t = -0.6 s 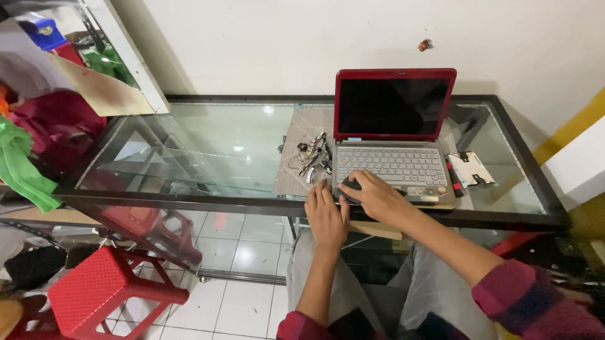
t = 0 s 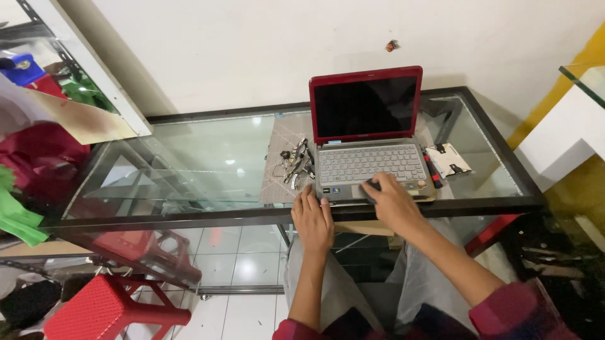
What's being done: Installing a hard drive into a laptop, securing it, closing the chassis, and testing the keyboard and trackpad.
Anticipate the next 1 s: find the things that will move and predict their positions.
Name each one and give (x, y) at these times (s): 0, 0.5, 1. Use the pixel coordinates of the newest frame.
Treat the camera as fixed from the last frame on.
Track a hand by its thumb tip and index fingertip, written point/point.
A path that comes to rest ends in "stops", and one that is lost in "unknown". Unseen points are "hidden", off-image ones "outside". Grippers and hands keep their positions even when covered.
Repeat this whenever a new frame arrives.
small black cleaning pad: (372, 191) (388, 191) (352, 209)
right hand: (380, 203)/(365, 189) (390, 204)/(383, 184) (357, 221)/(341, 203)

